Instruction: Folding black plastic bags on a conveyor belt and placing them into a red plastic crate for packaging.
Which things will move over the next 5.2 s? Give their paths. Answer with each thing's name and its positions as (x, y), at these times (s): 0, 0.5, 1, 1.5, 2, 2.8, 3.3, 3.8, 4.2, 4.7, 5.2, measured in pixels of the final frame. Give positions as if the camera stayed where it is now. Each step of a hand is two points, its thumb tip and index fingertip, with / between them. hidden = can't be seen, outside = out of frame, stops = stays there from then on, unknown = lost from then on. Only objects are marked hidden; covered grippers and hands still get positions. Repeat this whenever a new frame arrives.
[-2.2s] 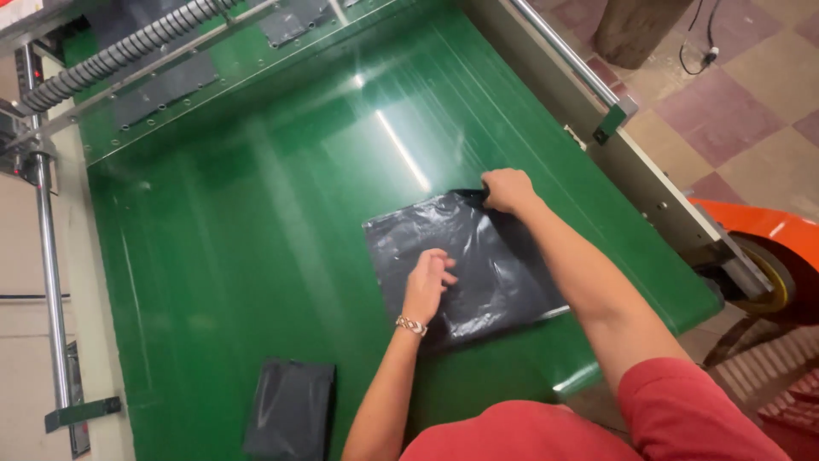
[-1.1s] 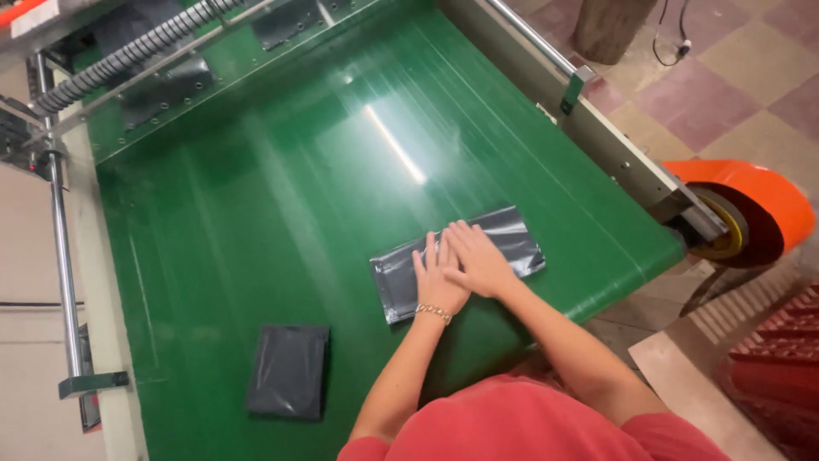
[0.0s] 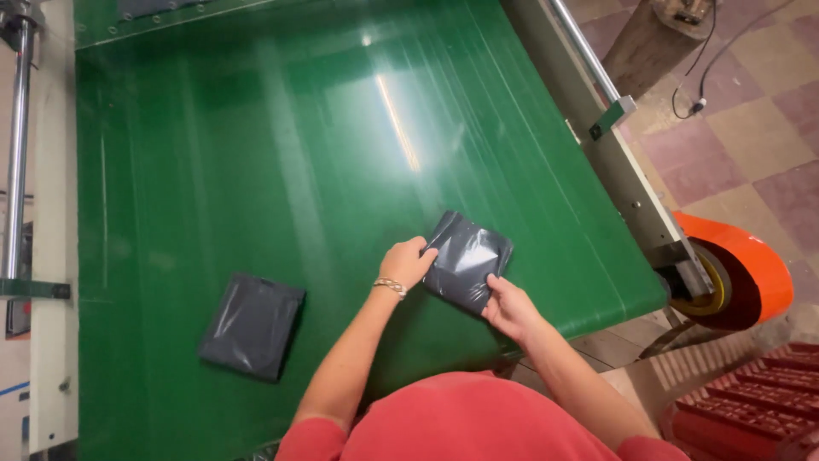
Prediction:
black plastic bag: (465, 261) (473, 267) (330, 328) (262, 299) (265, 299) (263, 304) outside outside (789, 437) (729, 404) outside
black plastic bag: (252, 325) (252, 325) (261, 314) (256, 320) (269, 306) (259, 311) outside outside (768, 425) (720, 400) hidden
left hand: (436, 250)/(422, 254) (437, 264)/(429, 261) (226, 309)/(207, 299) (226, 283)/(225, 287) (228, 296)/(214, 301) (246, 289)/(227, 276) outside/(405, 452) outside outside outside outside
right hand: (485, 273)/(481, 276) (481, 278)/(487, 270) (343, 319)/(339, 308) (285, 298)/(289, 285) (281, 293)/(285, 281) (230, 356)/(235, 314) outside/(401, 440) outside outside/(818, 446) (726, 425)/(727, 419) (817, 444)/outside

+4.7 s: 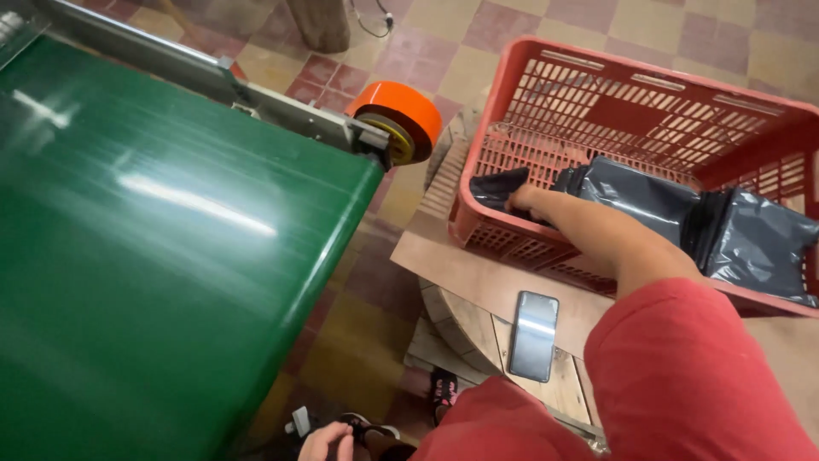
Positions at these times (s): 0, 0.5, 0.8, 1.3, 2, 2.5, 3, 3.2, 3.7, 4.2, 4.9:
black plastic bag: (499, 192) (512, 208) hidden hidden hidden hidden hidden hidden hidden hidden hidden
left hand: (346, 435)/(347, 427) (297, 444)/(300, 441) outside outside outside (105, 443)/(71, 434) outside outside outside outside outside
right hand: (505, 207)/(506, 202) (482, 173)/(502, 145) (325, 310)/(314, 282) outside/(126, 459) outside/(152, 439) (124, 441)/(158, 417) outside/(105, 443) outside/(94, 454) outside (25, 363)/(75, 382) (16, 392)/(1, 380)

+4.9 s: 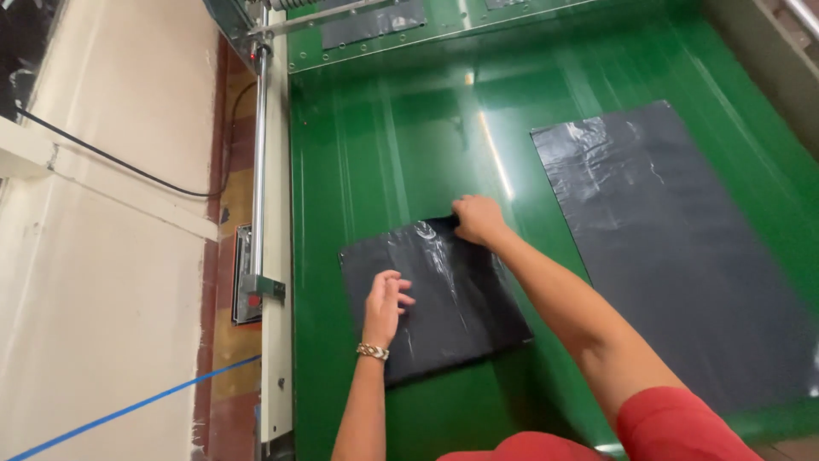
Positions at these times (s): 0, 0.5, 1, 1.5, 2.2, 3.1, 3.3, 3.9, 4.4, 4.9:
black plastic bag: (435, 297) (428, 331) (437, 333) (435, 344) (452, 335) (444, 360) stops
black plastic bag: (678, 256) (678, 256) (678, 256) (678, 256) (678, 256) (662, 250) (657, 250) (695, 289) (625, 281) (607, 281)
left hand: (384, 278)/(395, 275) (332, 315)/(348, 310) (384, 333)/(355, 314) (416, 361)/(388, 322) (400, 320)/(416, 336) (694, 421)/(679, 364) (732, 450)/(712, 371) (663, 429)/(658, 424) (556, 238)/(544, 232) (576, 246)/(558, 230)
right hand: (457, 232)/(457, 215) (498, 333)/(494, 335) (502, 343)/(502, 338) (446, 341)/(456, 293) (467, 370)/(463, 375) (762, 341)/outside (755, 329)/(776, 337) outside/(812, 353) (759, 188)/(690, 224) (637, 216)/(661, 205)

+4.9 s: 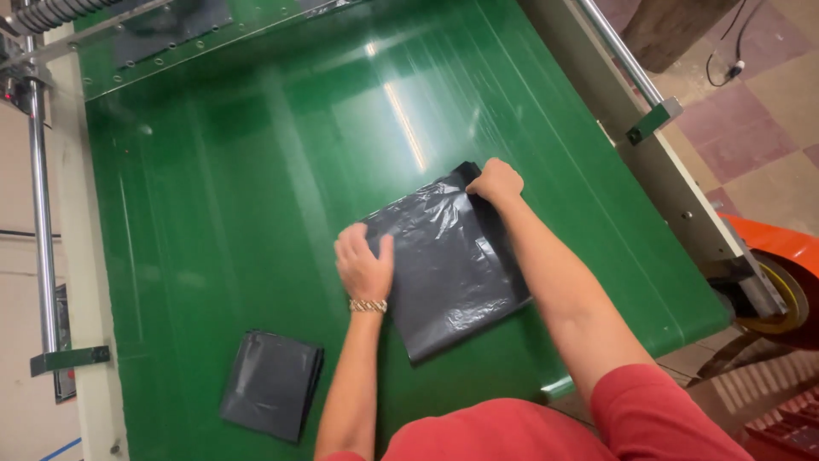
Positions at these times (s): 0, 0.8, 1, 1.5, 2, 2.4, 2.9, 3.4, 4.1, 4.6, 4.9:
black plastic bag: (271, 384) (271, 384) (271, 384) (271, 384) (271, 384) (271, 384) (271, 384) (274, 382) (283, 379) outside outside
black plastic bag: (444, 262) (464, 293) (469, 295) (482, 304) (494, 299) (494, 301) (417, 367) (233, 419) (245, 421) outside outside
left hand: (390, 241)/(369, 229) (392, 306)/(378, 290) (407, 321)/(375, 297) (451, 359)/(442, 358) (451, 280)/(447, 297) (465, 279)/(446, 277) (404, 359)/(386, 355) (242, 364)/(229, 371) (266, 359)/(248, 346) outside outside
right hand: (466, 192)/(487, 178) (546, 282)/(534, 279) (547, 278)/(537, 277) (484, 350)/(457, 320) (512, 318)/(504, 314) (512, 298)/(511, 291) (454, 332)/(458, 291) (296, 376)/(300, 358) (270, 436)/(265, 400) outside outside

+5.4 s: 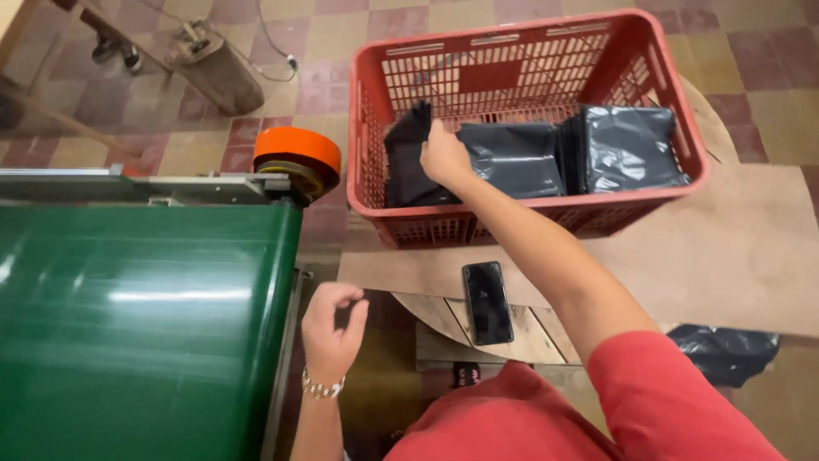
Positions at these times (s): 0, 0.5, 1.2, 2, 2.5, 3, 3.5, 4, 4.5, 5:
black plastic bag: (413, 160) (424, 183) (413, 188) hidden hidden hidden hidden hidden hidden hidden
black plastic bag: (413, 156) (422, 180) (412, 185) hidden hidden hidden hidden hidden hidden hidden
left hand: (360, 299)/(357, 293) (288, 447)/(286, 446) (274, 423)/(272, 419) outside outside outside outside outside outside outside
right hand: (430, 144)/(435, 140) (452, 189)/(445, 185) (419, 167)/(425, 171) (332, 161)/(329, 164) unknown

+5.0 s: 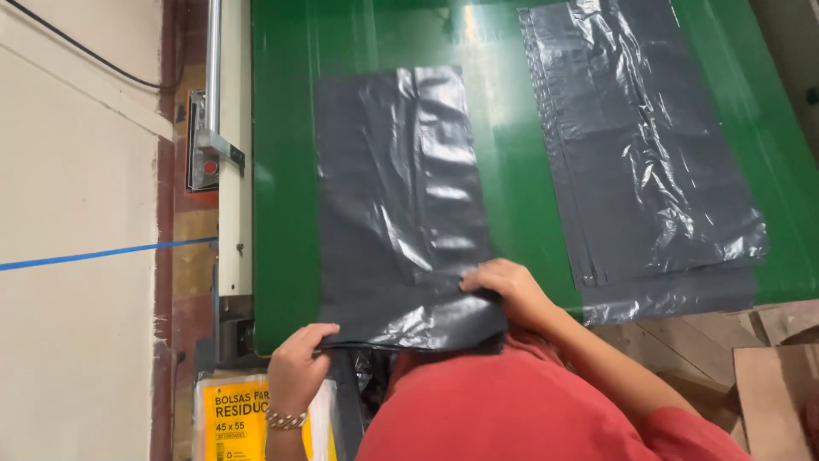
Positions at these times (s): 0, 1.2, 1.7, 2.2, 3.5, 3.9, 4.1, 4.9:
black plastic bag: (403, 215) (418, 172) (400, 184) (404, 199) (413, 224) (415, 238) stops
black plastic bag: (640, 154) (640, 154) (640, 154) (640, 154) (640, 154) (640, 154) (619, 162) (634, 149)
left hand: (319, 348)/(336, 326) (350, 117)/(332, 105) (298, 146)/(346, 154) (337, 206)/(314, 181) (371, 212)/(390, 230) (393, 237)/(379, 229) (554, 263)/(557, 240) (679, 263)/(676, 238)
right hand: (476, 292)/(466, 288) (453, 117)/(463, 95) (455, 185)/(451, 182) (467, 221)/(468, 217) (434, 264)/(426, 260) (524, 270)/(520, 259) (716, 246)/(735, 238) (699, 223)/(750, 223)

